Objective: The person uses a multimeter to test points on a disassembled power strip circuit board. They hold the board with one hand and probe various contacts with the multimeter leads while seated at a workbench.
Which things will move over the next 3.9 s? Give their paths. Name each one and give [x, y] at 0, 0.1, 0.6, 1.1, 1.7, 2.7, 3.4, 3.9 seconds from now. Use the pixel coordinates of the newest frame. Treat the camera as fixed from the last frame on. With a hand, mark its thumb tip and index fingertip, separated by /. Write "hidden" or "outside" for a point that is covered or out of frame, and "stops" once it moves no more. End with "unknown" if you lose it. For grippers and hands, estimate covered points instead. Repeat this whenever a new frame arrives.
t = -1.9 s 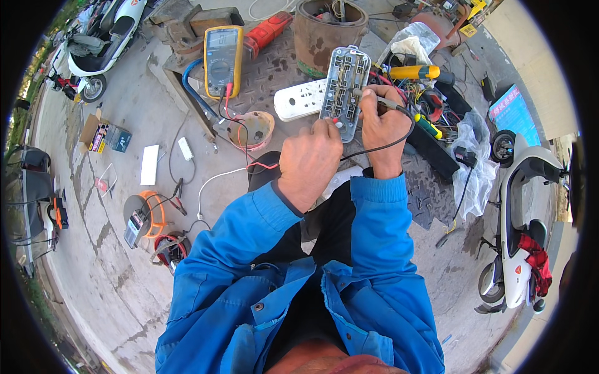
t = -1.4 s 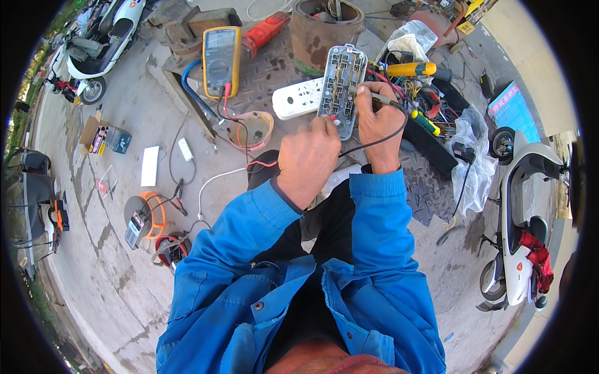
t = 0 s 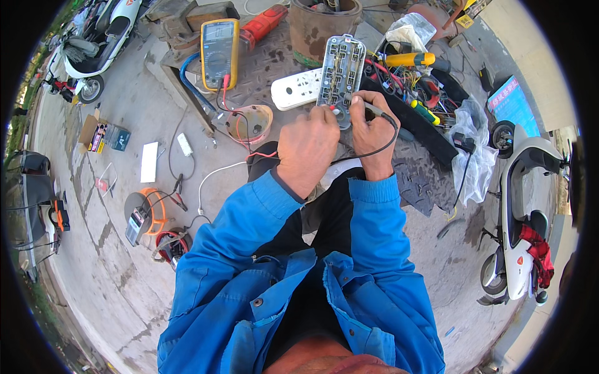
red multimeter probe: [331, 108] [331, 108] [331, 108] [331, 108] [326, 113] [317, 114] [320, 111] [321, 110]
gray and black multimeter probe: [374, 109] [373, 109] [377, 113] [374, 113] [370, 112] [377, 120] [372, 121] [354, 117]
left hand: [323, 125]/[321, 122] [322, 126]/[321, 122] [323, 127]/[322, 122] [322, 126]/[321, 122] [313, 131]/[317, 116] [305, 135]/[309, 110] [307, 134]/[312, 108] [310, 133]/[314, 109]
right hand: [354, 99]/[355, 98] [353, 100]/[354, 99] [358, 102]/[357, 102] [355, 104]/[354, 103] [351, 103]/[352, 102] [360, 109]/[362, 106] [351, 110]/[355, 107] [337, 108]/[342, 105]

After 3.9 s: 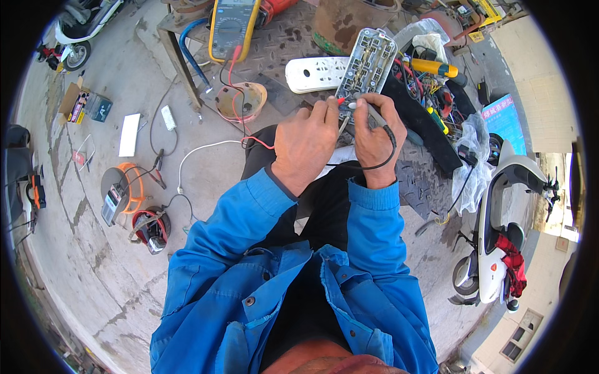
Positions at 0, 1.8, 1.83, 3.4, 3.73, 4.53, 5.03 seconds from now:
gray and black multimeter probe: [375, 115] [383, 106] [383, 107] [261, 245] [242, 253] [365, 135] [362, 126]
right hand: [359, 102]/[364, 100] [367, 94]/[374, 90] [368, 96]/[374, 91] [242, 298]/[272, 300] [257, 267]/[275, 263] [353, 121]/[361, 115] [349, 114]/[357, 106]

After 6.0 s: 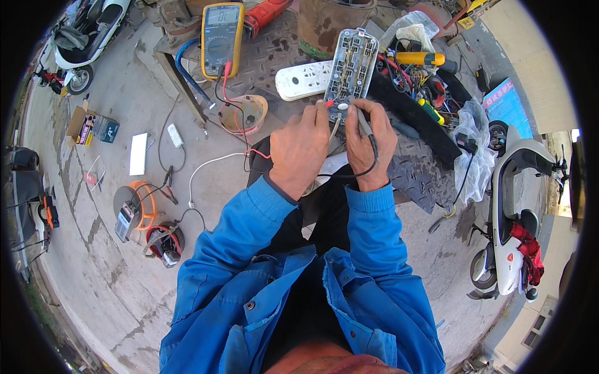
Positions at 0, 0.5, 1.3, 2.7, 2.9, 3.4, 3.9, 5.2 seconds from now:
gray and black multimeter probe: [364, 123] [362, 123] [358, 122] [369, 119] [377, 138] [377, 156] [375, 156] [372, 155]

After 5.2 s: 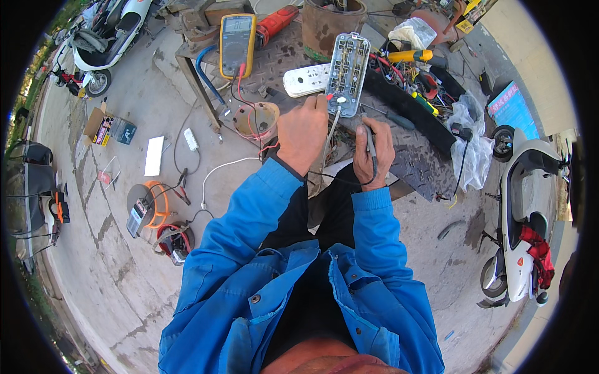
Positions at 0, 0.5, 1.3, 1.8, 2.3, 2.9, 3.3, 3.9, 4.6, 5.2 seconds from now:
gray and black multimeter probe: [370, 142] [370, 141] [369, 141] [367, 136] [367, 131] [370, 133] [373, 130] [365, 126] [367, 117] [371, 128]
right hand: [360, 128]/[365, 120] [359, 128]/[366, 119] [358, 127]/[365, 118] [357, 126]/[364, 116] [355, 119]/[359, 111] [357, 121]/[362, 114] [361, 118]/[364, 110] [356, 113]/[361, 105] [359, 106]/[362, 99] [361, 114]/[366, 107]

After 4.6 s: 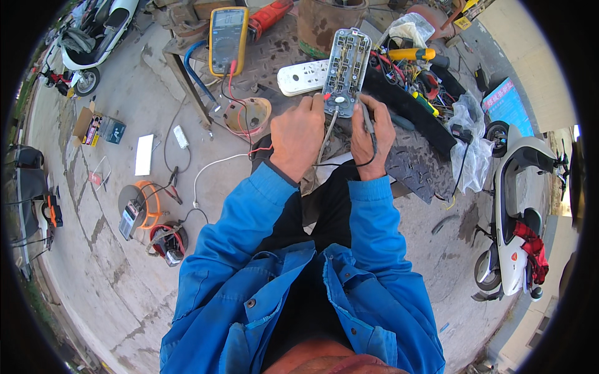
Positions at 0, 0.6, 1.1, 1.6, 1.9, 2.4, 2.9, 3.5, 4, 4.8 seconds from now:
red multimeter probe: [326, 97] [325, 98] [333, 97] stops
gray and black multimeter probe: [367, 118] [370, 130] [370, 130] [371, 129] [369, 125] [364, 121] [367, 129] [367, 127] [366, 128] [377, 134]
left hand: [316, 114]/[318, 100] [315, 113]/[319, 100] [321, 109]/[323, 100] [324, 108]/[325, 102] [327, 108]/[324, 105] [327, 109]/[325, 105] [327, 108]/[324, 105] [328, 111]/[327, 105] [326, 112]/[326, 104] [324, 114]/[327, 100]
right hand: [358, 107]/[362, 98] [360, 115]/[365, 107] [360, 116]/[364, 108] [359, 115]/[365, 106] [358, 113]/[364, 104] [356, 111]/[361, 100] [357, 114]/[360, 107] [357, 114]/[361, 106] [356, 115]/[360, 106] [364, 116]/[368, 113]

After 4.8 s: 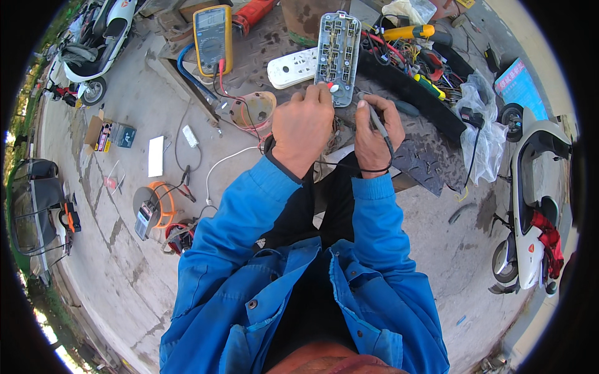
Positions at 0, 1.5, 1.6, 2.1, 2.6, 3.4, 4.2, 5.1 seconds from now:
gray and black multimeter probe: [377, 122] [372, 117] [372, 116] [366, 113] [367, 106] [373, 110] [371, 112] [380, 114]
left hand: [318, 105]/[320, 90] [315, 101]/[319, 89] [315, 101]/[320, 89] [318, 101]/[319, 92] [319, 100]/[320, 94] [320, 101]/[320, 94] [315, 107]/[320, 90] [335, 115]/[340, 92]
right hand: [362, 103]/[365, 100] [357, 99]/[360, 94] [356, 99]/[359, 93] [353, 100]/[357, 92] [354, 94]/[359, 84] [357, 95]/[361, 87] [356, 98]/[362, 91] [364, 97]/[368, 93]

